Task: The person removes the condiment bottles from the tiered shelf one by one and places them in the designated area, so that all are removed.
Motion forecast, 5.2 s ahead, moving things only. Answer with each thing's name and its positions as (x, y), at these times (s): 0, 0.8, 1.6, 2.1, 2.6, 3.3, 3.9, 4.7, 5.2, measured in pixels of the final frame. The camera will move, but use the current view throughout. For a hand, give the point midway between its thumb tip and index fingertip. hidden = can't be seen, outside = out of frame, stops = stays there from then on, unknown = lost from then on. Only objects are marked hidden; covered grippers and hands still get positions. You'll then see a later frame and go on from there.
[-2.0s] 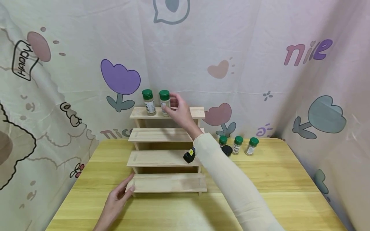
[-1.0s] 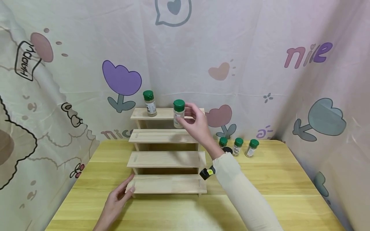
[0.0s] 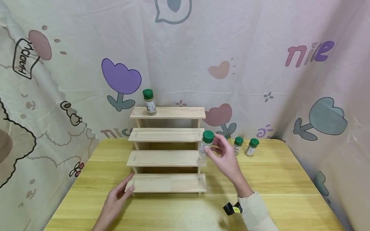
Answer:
green-capped spice bottle with pale contents: (206, 144) (234, 150) (242, 157) (241, 159) stops
right hand: (203, 144) (233, 151) (241, 156) (240, 159) (239, 159) (245, 154) (229, 146) (180, 126) (158, 110)

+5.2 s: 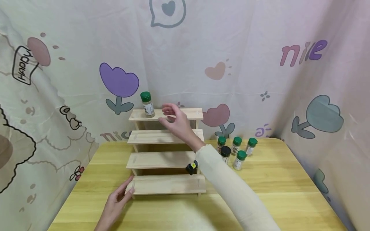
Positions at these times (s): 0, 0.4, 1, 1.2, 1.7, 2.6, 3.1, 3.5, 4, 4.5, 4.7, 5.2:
green-capped spice bottle with tan contents: (148, 105) (148, 105) (147, 105) (148, 105) (160, 108) (189, 126) (203, 139) (215, 146) (231, 152) (243, 151) (248, 150) (257, 153)
right hand: (156, 112) (148, 106) (142, 103) (142, 103) (154, 105) (188, 124) (203, 136) (215, 145) (232, 152) (244, 151) (250, 151) (258, 154)

